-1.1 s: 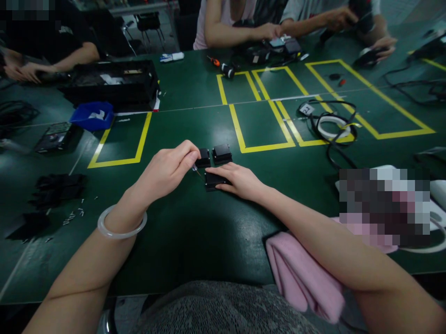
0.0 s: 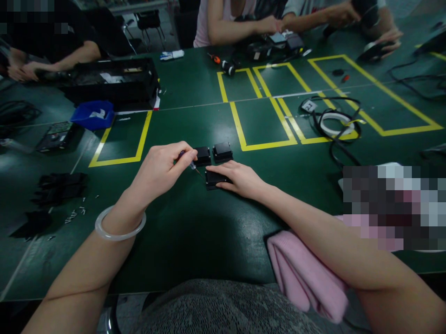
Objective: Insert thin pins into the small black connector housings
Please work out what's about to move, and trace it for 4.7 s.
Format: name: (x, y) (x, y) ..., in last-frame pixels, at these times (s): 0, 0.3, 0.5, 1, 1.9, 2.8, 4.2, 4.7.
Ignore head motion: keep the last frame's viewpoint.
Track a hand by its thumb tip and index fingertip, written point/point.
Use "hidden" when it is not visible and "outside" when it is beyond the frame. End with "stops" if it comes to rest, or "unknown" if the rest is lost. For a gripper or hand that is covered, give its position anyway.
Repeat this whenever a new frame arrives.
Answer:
left hand: (194, 152)/(194, 162) (194, 153)/(202, 150) (190, 155)/(201, 154) (192, 152)/(199, 154) stops

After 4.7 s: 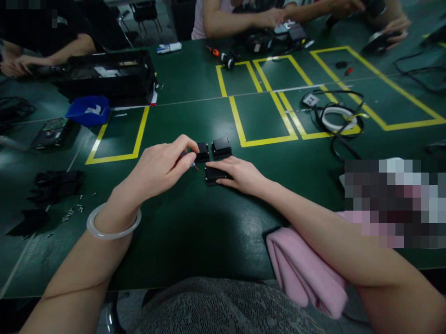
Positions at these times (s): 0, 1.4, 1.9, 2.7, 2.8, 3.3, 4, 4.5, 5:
left hand: (192, 154)/(196, 153) (191, 151)/(197, 152) (191, 149)/(199, 150) (192, 151)/(198, 153) (193, 150)/(199, 152) (190, 149)/(200, 145) stops

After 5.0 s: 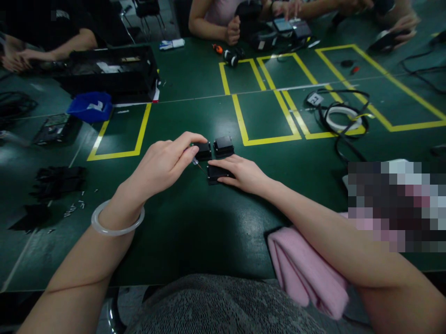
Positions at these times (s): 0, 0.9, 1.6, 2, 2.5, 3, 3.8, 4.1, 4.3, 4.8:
left hand: (195, 148)/(203, 142) (192, 149)/(201, 145) (193, 148)/(199, 146) (194, 149)/(200, 145) (194, 150)/(200, 146) (194, 150)/(200, 147) (197, 152)/(204, 145) (196, 151)/(202, 146) (196, 151)/(201, 146) (197, 151)/(198, 152)

